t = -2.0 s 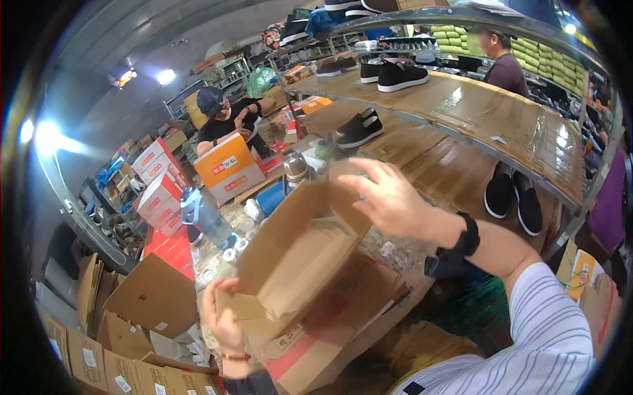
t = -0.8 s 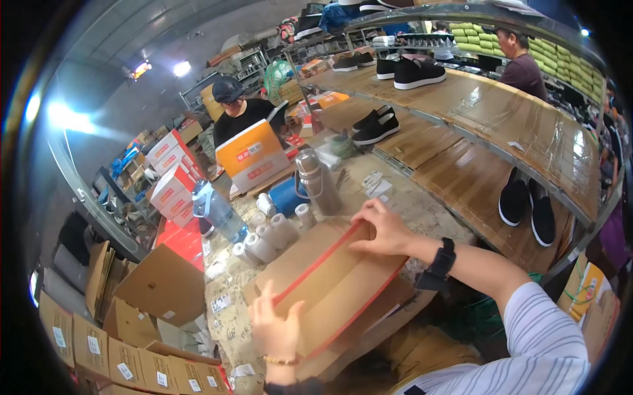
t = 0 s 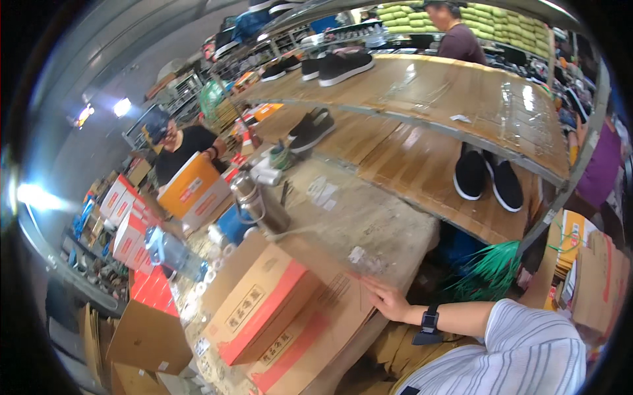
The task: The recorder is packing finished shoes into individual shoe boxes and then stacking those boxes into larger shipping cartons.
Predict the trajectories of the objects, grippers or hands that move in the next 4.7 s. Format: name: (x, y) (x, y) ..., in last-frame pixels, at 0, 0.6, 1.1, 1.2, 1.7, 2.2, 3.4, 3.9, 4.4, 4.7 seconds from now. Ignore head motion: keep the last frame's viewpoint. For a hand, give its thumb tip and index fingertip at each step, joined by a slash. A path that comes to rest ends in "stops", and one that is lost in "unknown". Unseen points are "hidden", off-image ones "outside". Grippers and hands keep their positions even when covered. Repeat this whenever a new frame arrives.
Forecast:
brown shoe box with red stripe: (259, 301) (259, 293) (269, 306) (266, 308) (265, 308) (265, 308) (278, 307) (310, 310) hidden hidden
black slip-on shoe: (470, 173) (465, 177) (402, 179) (389, 186) (349, 270) (258, 341) hidden hidden hidden hidden
black slip-on shoe: (504, 183) (507, 190) (421, 212) (373, 222) (257, 306) (234, 330) hidden hidden hidden hidden
left hand: (261, 391)/(256, 389) (219, 319)/(202, 308) (286, 350)/(277, 344) (289, 350)/(279, 345) (271, 345)/(254, 334) (275, 351)/(276, 347) (287, 348)/(251, 316) (306, 375)/(281, 369) outside unknown
right hand: (371, 293)/(366, 277) (469, 163)/(483, 152) (411, 183)/(411, 184) (405, 197)/(393, 204) (358, 269)/(338, 275) (298, 307)/(287, 310) (312, 303)/(278, 286) (343, 266)/(328, 265) outside/(258, 383) (296, 325)/(290, 327)

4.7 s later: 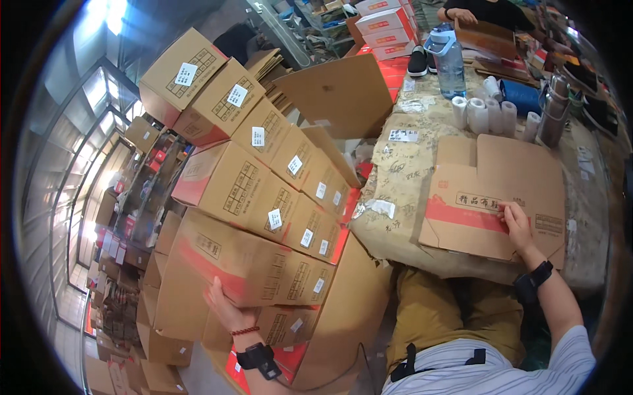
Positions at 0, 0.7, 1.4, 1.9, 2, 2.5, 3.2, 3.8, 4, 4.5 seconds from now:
white label roll: (508, 118) (508, 118) (515, 120) (449, 225) (432, 242) (393, 284) (339, 307) (366, 319) (373, 322) (374, 282)
left hand: (211, 284)/(215, 272) (277, 287)/(243, 283) (443, 286)/(446, 277) (426, 259)/(413, 238) (418, 267)/(400, 246) (396, 294)/(388, 280) (339, 308)/(347, 302) (383, 329)/(382, 322) (380, 324)/(378, 316) (365, 292)/(363, 286)
right hand: (505, 207)/(497, 203) (497, 215)/(493, 210) (516, 127)/(515, 120) (467, 243)/(465, 235) (452, 262)/(448, 252) (416, 280)/(411, 272) (347, 303)/(339, 286) (301, 278)/(310, 281) (323, 281)/(334, 286) (395, 289)/(399, 288)

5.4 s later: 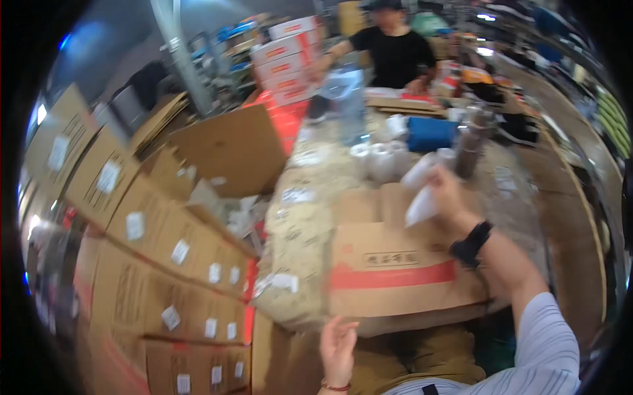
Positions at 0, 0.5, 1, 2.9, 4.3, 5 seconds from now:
white label roll: (420, 173) (439, 156) (433, 160) stops
white label roll: (400, 159) (400, 159) (400, 159) (404, 208) (380, 214) (411, 153)
white label backing scrap: (420, 207) (430, 187) (364, 271) hidden hidden hidden
white label backing scrap: hidden hidden hidden hidden (401, 236) (404, 186)
left hand: (356, 330)/(344, 314) (376, 312)/(363, 294) (358, 275)/(356, 266) (329, 236)/(324, 218) (359, 213)/(367, 210) (375, 219)/(375, 213)
right hand: (431, 176)/(428, 180) (435, 160)/(431, 146) (415, 236)/(413, 226) (421, 208)/(415, 199) (398, 218)/(402, 209) (407, 165)/(404, 156)

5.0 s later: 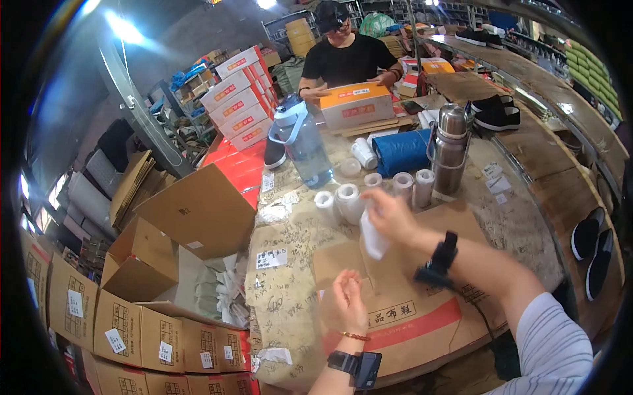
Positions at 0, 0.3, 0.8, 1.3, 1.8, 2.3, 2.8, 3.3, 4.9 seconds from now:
brown shoe box with red stripe: (405, 296) (405, 296) (405, 296) (405, 296) (405, 296) (418, 299) (429, 324) (445, 326) (443, 304)
white label backing scrap: (373, 235) (329, 293) hidden hidden hidden hidden hidden hidden hidden
left hand: (348, 282)/(348, 271) (316, 283)/(327, 273) (245, 267)/(244, 271) (348, 349)/(311, 321) (362, 354)/(319, 328) (334, 355)/(310, 334) outside/(308, 378) outside/(323, 351) (384, 321)/(364, 290)
right hand: (371, 210)/(365, 200) (358, 293)/(348, 278) (374, 283)/(371, 273) (372, 280)/(372, 271) (439, 278)/(439, 273) (476, 337)/(495, 294) (497, 334)/(512, 287) (505, 326)/(507, 292) (495, 256)/(497, 227)

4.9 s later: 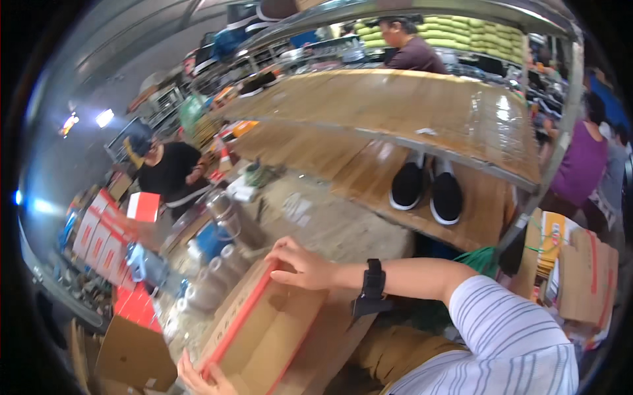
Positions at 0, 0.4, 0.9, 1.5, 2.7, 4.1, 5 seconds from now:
brown shoe box with red stripe: (259, 331) (282, 317) (268, 324) (249, 331) (275, 320) hidden hidden
black slip-on shoe: (408, 182) (411, 181) (393, 205) (355, 271) hidden hidden hidden
black slip-on shoe: (446, 193) (455, 190) (389, 225) (284, 278) hidden hidden hidden
left hand: (224, 357)/(200, 344) (262, 345)/(245, 334) (270, 357)/(243, 343) (283, 333)/(255, 316) (233, 367)/(233, 359) unknown
right hand: (281, 279)/(274, 258) (420, 174)/(429, 158) (402, 199)/(392, 204) (353, 270)/(335, 268) (296, 246)/(287, 221) (252, 366)/(234, 336) (254, 341)/(248, 336)

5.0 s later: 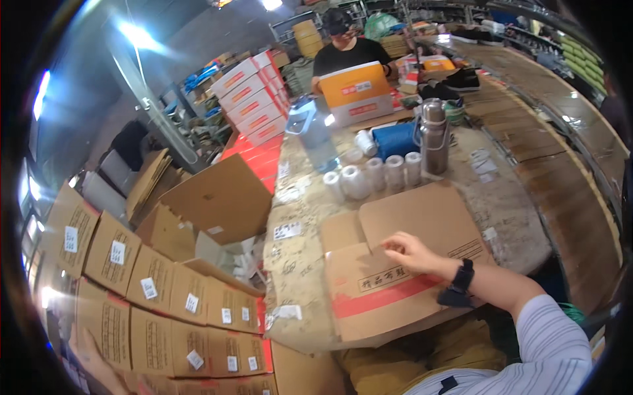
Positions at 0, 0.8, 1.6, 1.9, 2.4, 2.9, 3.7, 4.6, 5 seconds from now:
white label roll: (375, 175) (373, 171) (356, 302) (351, 347) (370, 352) (374, 343) (371, 327) (365, 347) (354, 357)
left hand: (83, 333)/(74, 323) (87, 330)/(79, 322) (348, 350)/(293, 326) (342, 348)/(348, 324) (359, 350)/(365, 325) (373, 344)/(367, 336) (178, 378)/(176, 350) (343, 362)/(333, 352) (330, 375)/(322, 381)
right hand: (387, 254)/(383, 246) (378, 170)/(374, 162) (375, 309)/(364, 306) (389, 329)/(382, 312) (384, 352)/(378, 342) (384, 353)/(385, 342) (384, 327)/(381, 322) (377, 354)/(376, 345) (370, 366)/(368, 359)

